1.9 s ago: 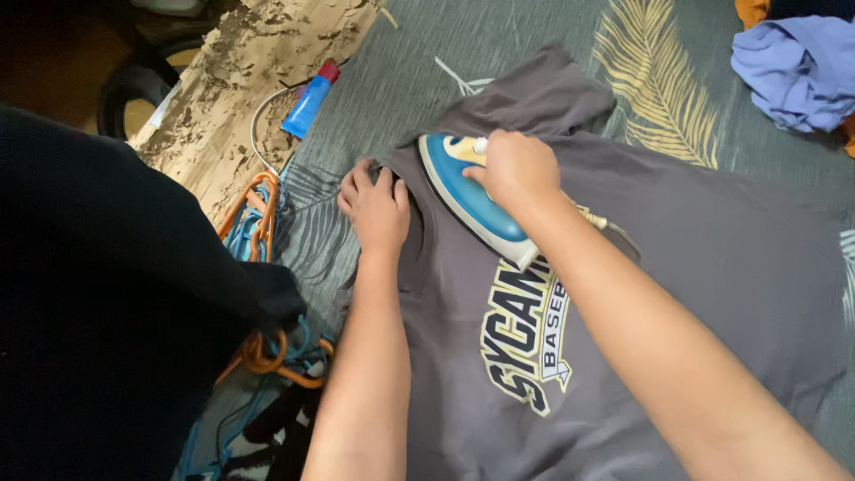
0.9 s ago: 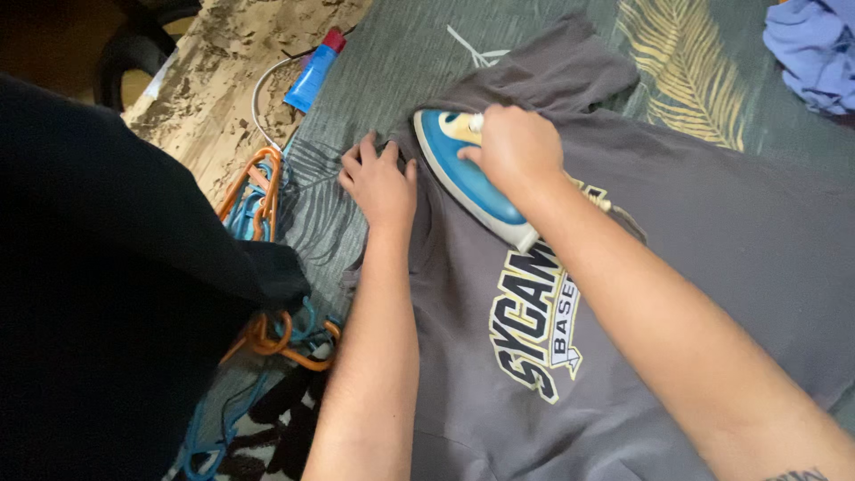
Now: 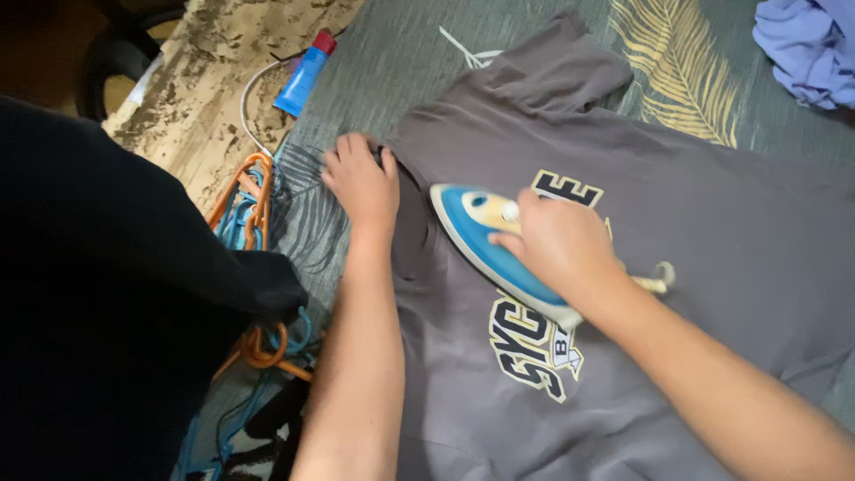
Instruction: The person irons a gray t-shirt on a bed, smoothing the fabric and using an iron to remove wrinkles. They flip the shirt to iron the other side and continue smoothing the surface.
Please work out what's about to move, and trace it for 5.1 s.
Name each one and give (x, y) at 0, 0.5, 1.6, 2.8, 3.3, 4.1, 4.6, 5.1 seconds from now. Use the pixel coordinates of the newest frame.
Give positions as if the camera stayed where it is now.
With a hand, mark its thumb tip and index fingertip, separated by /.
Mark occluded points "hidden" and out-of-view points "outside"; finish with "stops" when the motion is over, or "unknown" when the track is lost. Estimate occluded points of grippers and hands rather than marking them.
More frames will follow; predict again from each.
blue and white clothes iron: (510, 250) (511, 215) (512, 328) (532, 363) (468, 292) (591, 309) (516, 131) (554, 155)
gray printed t-shirt: (608, 254) (588, 294) (599, 282) (600, 292) (606, 304) (620, 279) (608, 294) (608, 294)
left hand: (386, 152)/(370, 143) (399, 163)/(367, 142) (403, 311)/(379, 289) (384, 303)/(372, 286) (384, 301)/(367, 288) (423, 220)/(416, 184) (469, 156)/(442, 116) (467, 146)/(438, 105)
right hand: (493, 244)/(534, 221) (489, 209)/(524, 183) (496, 337)/(528, 304) (519, 380)/(549, 346) (443, 295)/(474, 268) (573, 305)/(615, 272) (500, 114)/(534, 82) (537, 139)/(573, 109)

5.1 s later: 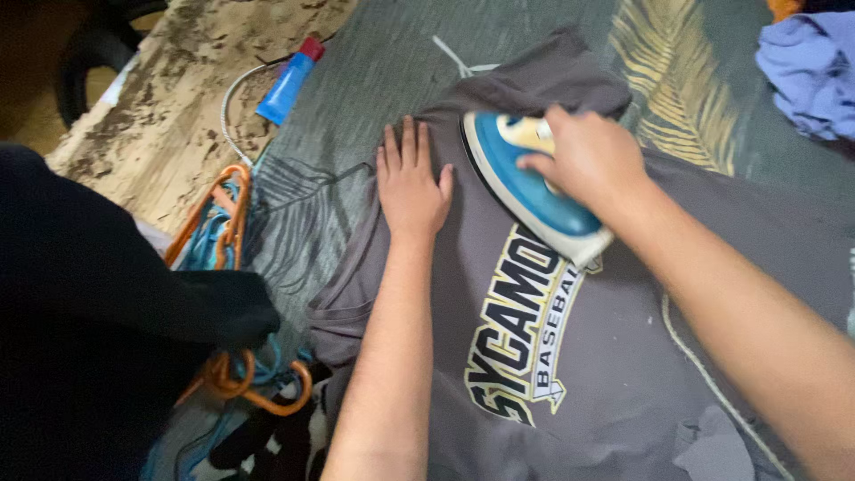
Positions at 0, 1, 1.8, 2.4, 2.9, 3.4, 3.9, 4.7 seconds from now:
blue and white clothes iron: (538, 183) (617, 205) (650, 210) (852, 311) outside outside outside outside
left hand: (449, 167)/(419, 124) (500, 203)/(496, 156) (500, 207)/(498, 160) (495, 207)/(495, 162) (543, 241)/(528, 194) (715, 424)/(736, 371) (716, 430)/(752, 388) (712, 424)/(747, 386)
right hand: (521, 166)/(559, 136) (603, 192)/(643, 158) (637, 204)/(675, 176) (842, 287)/outside outside outside outside outside

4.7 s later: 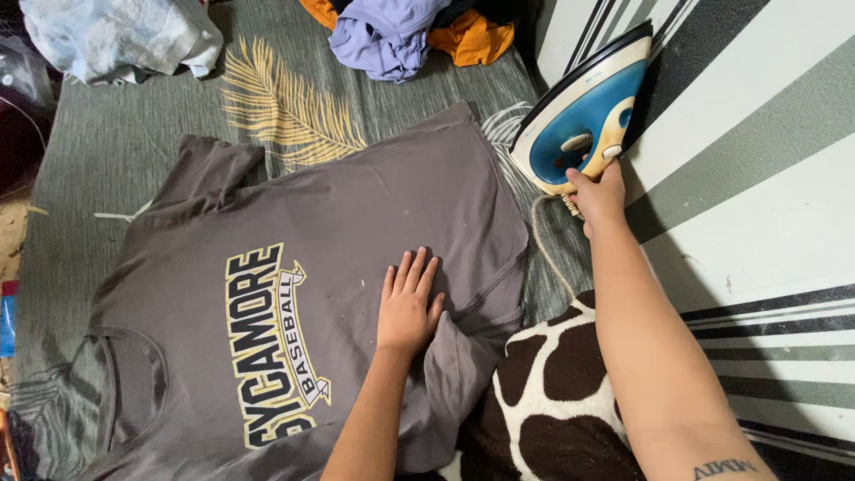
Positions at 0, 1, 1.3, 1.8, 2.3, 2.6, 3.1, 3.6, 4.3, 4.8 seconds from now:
gray printed t-shirt: (327, 310) (327, 309) (338, 308) (339, 309) (334, 316) (337, 313) (337, 314) (337, 341) (345, 358) (345, 339)
left hand: (440, 296)/(434, 256) (227, 344)/(187, 326) (187, 368)/(132, 375) (185, 354)/(148, 368) (182, 352)/(146, 367) (181, 353)/(143, 364) (159, 354)/(146, 369) (176, 411)/(153, 388) (152, 392)/(107, 401) (217, 303)/(192, 292)
right hand: (569, 172)/(589, 156) (483, 238)/(514, 192) (504, 227)/(529, 210) (497, 226)/(517, 228) (479, 236)/(484, 235) (505, 220)/(495, 222) (537, 204)/(534, 208) (548, 264)/(524, 242) (594, 182)/(610, 189) (593, 131)/(607, 124)

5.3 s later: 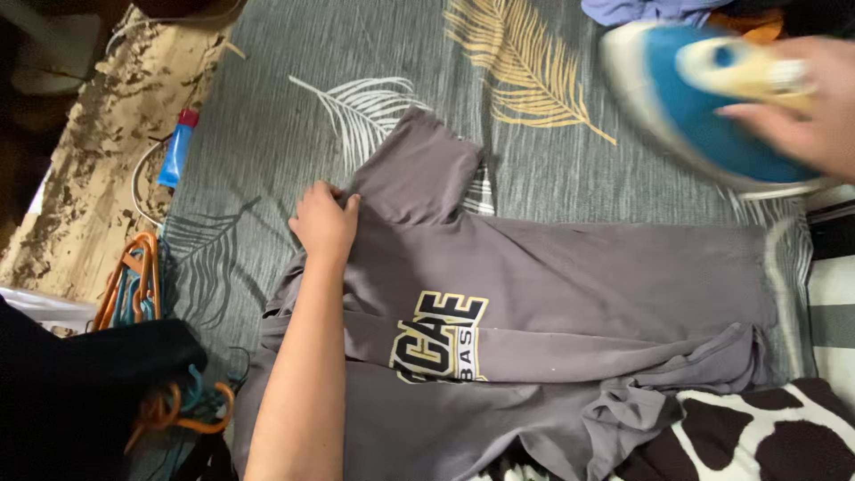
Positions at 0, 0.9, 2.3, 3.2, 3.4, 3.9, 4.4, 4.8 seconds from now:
blue and white clothes iron: (721, 107) (407, 206) (430, 222) (454, 201) (453, 173) (463, 184) (424, 232) (442, 265)
left hand: (356, 199)/(335, 195) (343, 191)/(334, 192) (348, 187)/(339, 190) (347, 191)/(338, 194) (345, 191)/(338, 194) (343, 191)/(337, 197) stops
right hand: (738, 117)/(777, 61) (387, 184)/(410, 157) (414, 196)/(434, 173) (440, 175)/(458, 146) (437, 145)/(459, 119) (451, 183)/(458, 144) (406, 213)/(415, 186) (429, 253)/(437, 222)

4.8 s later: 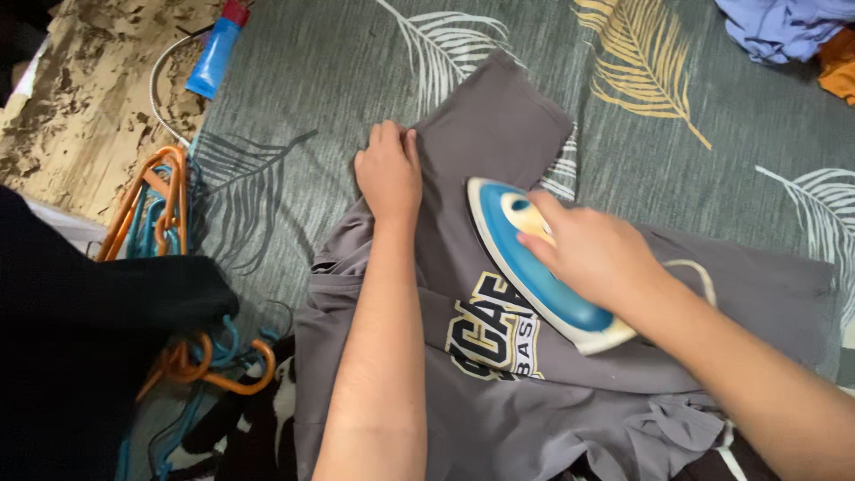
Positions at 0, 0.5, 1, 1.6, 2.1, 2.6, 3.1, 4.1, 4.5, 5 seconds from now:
blue and white clothes iron: (548, 265) (501, 194) (529, 238) (476, 156) (506, 206) (528, 149) (754, 203) outside outside outside
gray printed t-shirt: (554, 341) (559, 328) (562, 330) (564, 315) stops
left hand: (411, 131)/(401, 139) (407, 128)/(400, 139) (404, 128)/(397, 139) (407, 138)/(383, 101) (408, 134)/(386, 97) (415, 131)/(392, 93) (433, 168)/(428, 106) outside (851, 431)/outside outside
right hand: (522, 240)/(534, 204) (477, 152)/(503, 131) (499, 213)/(509, 172) (451, 112)/(465, 81) (485, 165)/(494, 124) (508, 96)/(526, 63) (775, 173)/(797, 165) outside outside outside

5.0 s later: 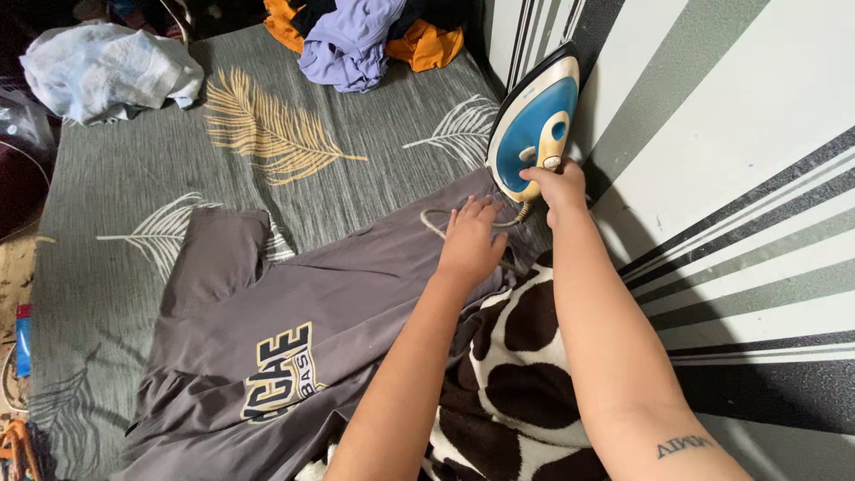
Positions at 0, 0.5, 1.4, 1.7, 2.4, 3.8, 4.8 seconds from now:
blue and white clothes iron: (533, 127) (525, 128) (487, 153) stops
gray printed t-shirt: (327, 334) (327, 334) (295, 334) (258, 342) (326, 256) (370, 243) (317, 83)
left hand: (501, 238)/(500, 203) (352, 258)/(342, 227) (117, 383)/(100, 372) (84, 291)/(95, 262) (217, 253)/(225, 217) (149, 242)/(112, 230) outside
right hand: (523, 174)/(538, 156) (500, 167)/(551, 128) (213, 392)/(210, 375) (112, 371)/(112, 320) (274, 205)/(228, 177) (431, 181)/(429, 165) outside

